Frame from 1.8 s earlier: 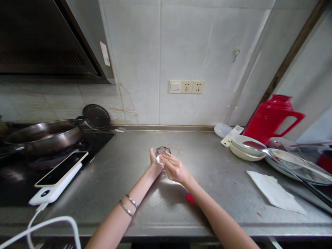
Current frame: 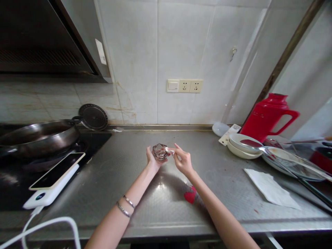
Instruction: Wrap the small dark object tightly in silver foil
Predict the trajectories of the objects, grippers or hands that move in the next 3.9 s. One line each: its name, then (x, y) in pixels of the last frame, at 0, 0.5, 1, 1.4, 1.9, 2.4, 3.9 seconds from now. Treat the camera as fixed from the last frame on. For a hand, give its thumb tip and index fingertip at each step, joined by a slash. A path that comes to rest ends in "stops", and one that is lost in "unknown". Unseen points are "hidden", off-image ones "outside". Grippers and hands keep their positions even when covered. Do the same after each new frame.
small faceted glass cup: (162, 152) (159, 150) (165, 158) (165, 155) (161, 152) (164, 154) (162, 148)
small white wipe: (168, 150) (159, 157) (165, 150) (178, 141) (177, 152) (172, 156) (184, 149)
right hand: (174, 153)/(166, 150) (167, 163)/(157, 158) (172, 156)/(163, 152) (182, 144)/(177, 142) (179, 146)/(176, 150) (169, 151)/(170, 157) (185, 145)/(181, 141)

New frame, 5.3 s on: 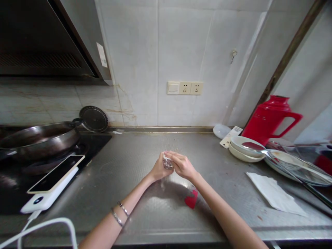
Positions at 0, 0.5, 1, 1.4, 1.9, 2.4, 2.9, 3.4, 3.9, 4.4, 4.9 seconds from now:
small faceted glass cup: (168, 162) (167, 160) (166, 158) (165, 157) (166, 159) (168, 161) (168, 158) (166, 156) (167, 155) (165, 152) (168, 154)
small white wipe: (166, 159) (167, 154) (169, 152) (168, 155) (167, 158) (167, 157) (170, 154) (170, 152) (172, 151) (172, 150) (174, 148)
left hand: (174, 171)/(171, 155) (172, 169)/(169, 153) (171, 167)/(166, 152) (171, 166)/(166, 152) (172, 166)/(168, 154) (173, 167)/(170, 154) (174, 165)/(170, 155) (173, 162)/(171, 154) (173, 162)/(170, 154) (168, 156)/(170, 154) (170, 167)/(171, 149)
right hand: (172, 161)/(163, 156) (174, 159)/(166, 153) (174, 158)/(167, 152) (173, 159)/(166, 153) (174, 161)/(164, 155) (174, 160)/(164, 155) (176, 158)/(167, 153) (177, 158)/(169, 152) (177, 157)/(170, 151) (169, 162)/(168, 146) (168, 162)/(169, 147)

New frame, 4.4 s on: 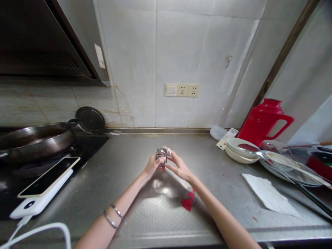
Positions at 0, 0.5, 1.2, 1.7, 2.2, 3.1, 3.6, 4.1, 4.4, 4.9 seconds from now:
small faceted glass cup: (162, 154) (165, 156) (165, 161) (166, 162) (164, 165) (165, 161) (166, 161) (163, 160) (163, 155) (165, 159)
small white wipe: (169, 151) (171, 150) (172, 151) (170, 153) (164, 163) (168, 158) (175, 150) (162, 159) (160, 162) (169, 151)
left hand: (165, 158)/(167, 156) (166, 169)/(168, 151) (171, 174)/(167, 153) (170, 173)/(167, 153) (168, 172)/(167, 154) (170, 171)/(166, 153) (169, 173)/(166, 154) (169, 169)/(166, 153) (166, 165)/(163, 152) (173, 172)/(168, 153)
right hand: (166, 164)/(165, 148) (165, 164)/(166, 149) (173, 152)/(169, 157) (172, 156)/(166, 154) (167, 165)/(160, 159) (171, 160)/(164, 154) (176, 152)/(171, 152) (168, 163)/(160, 157) (165, 168)/(158, 163) (173, 153)/(168, 151)

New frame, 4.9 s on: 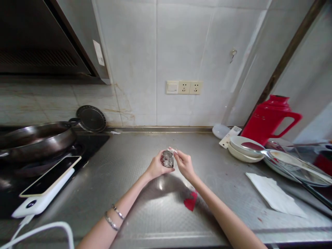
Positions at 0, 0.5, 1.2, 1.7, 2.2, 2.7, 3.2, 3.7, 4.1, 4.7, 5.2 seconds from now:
small faceted glass cup: (167, 158) (164, 155) (163, 155) (161, 152) (158, 154) (164, 156) (161, 156) (164, 158) (160, 152) (165, 157) (161, 154)
small white wipe: (171, 150) (169, 156) (164, 156) (167, 148) (160, 155) (166, 149) (161, 160) (165, 151) (158, 160) (168, 149) (164, 156)
left hand: (175, 171)/(170, 152) (172, 165)/(166, 151) (170, 162)/(166, 155) (168, 158)/(163, 151) (166, 159)/(160, 152) (171, 163)/(165, 157) (168, 162)/(164, 157) (171, 166)/(166, 156) (165, 161)/(163, 157) (171, 164)/(165, 155) (169, 161)/(164, 154)
right hand: (175, 153)/(170, 150) (173, 157)/(167, 153) (170, 159)/(162, 152) (170, 151)/(164, 146) (165, 157)/(157, 151) (168, 150)/(163, 147) (165, 161)/(158, 158) (169, 152)/(163, 148) (164, 163)/(156, 160) (169, 152)/(164, 149) (169, 159)/(161, 153)

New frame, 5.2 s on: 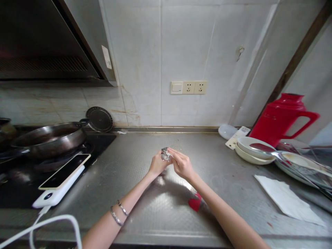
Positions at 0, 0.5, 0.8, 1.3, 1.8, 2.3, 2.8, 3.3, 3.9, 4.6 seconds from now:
small faceted glass cup: (166, 154) (166, 155) (164, 152) (166, 152) (165, 152) (166, 155) (168, 154) (167, 156) (168, 159) (170, 160)
small white wipe: (169, 156) (165, 158) (162, 159) (174, 148) (171, 152) (170, 147) (173, 147) (173, 148) (169, 158) (170, 155)
left hand: (174, 160)/(169, 154) (172, 162)/(169, 156) (168, 161)/(166, 156) (172, 157)/(168, 153) (172, 156)/(169, 153) (171, 153)/(170, 158) (172, 167)/(162, 144) (174, 166)/(165, 147) (176, 169)/(170, 151) (175, 171)/(172, 151)
right hand: (173, 158)/(166, 153) (171, 160)/(163, 156) (169, 162)/(161, 160) (177, 149)/(173, 146) (175, 153)/(169, 154) (170, 159)/(167, 146) (168, 159)/(169, 145) (172, 150)/(169, 151) (171, 156)/(165, 153) (173, 153)/(168, 154)

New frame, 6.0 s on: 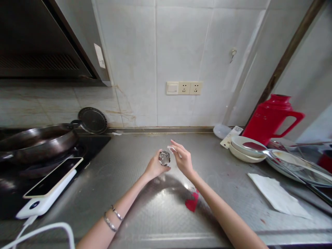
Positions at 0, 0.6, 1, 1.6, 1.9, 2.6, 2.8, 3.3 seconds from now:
small white wipe: (170, 148) (162, 162) (168, 150) (166, 153) (168, 157) (164, 158) (161, 162) (164, 157)
left hand: (170, 169)/(163, 151) (170, 167)/(164, 150) (171, 165)/(166, 154) (173, 164)/(168, 155) (171, 161)/(165, 154) (171, 163)/(169, 158) (169, 159)/(167, 156) (171, 167)/(167, 157)
right hand: (173, 151)/(167, 149) (166, 163)/(158, 159) (172, 153)/(167, 151) (170, 155)/(164, 151) (170, 156)/(164, 158) (168, 159)/(160, 154) (167, 162)/(158, 160) (168, 157)/(161, 153)

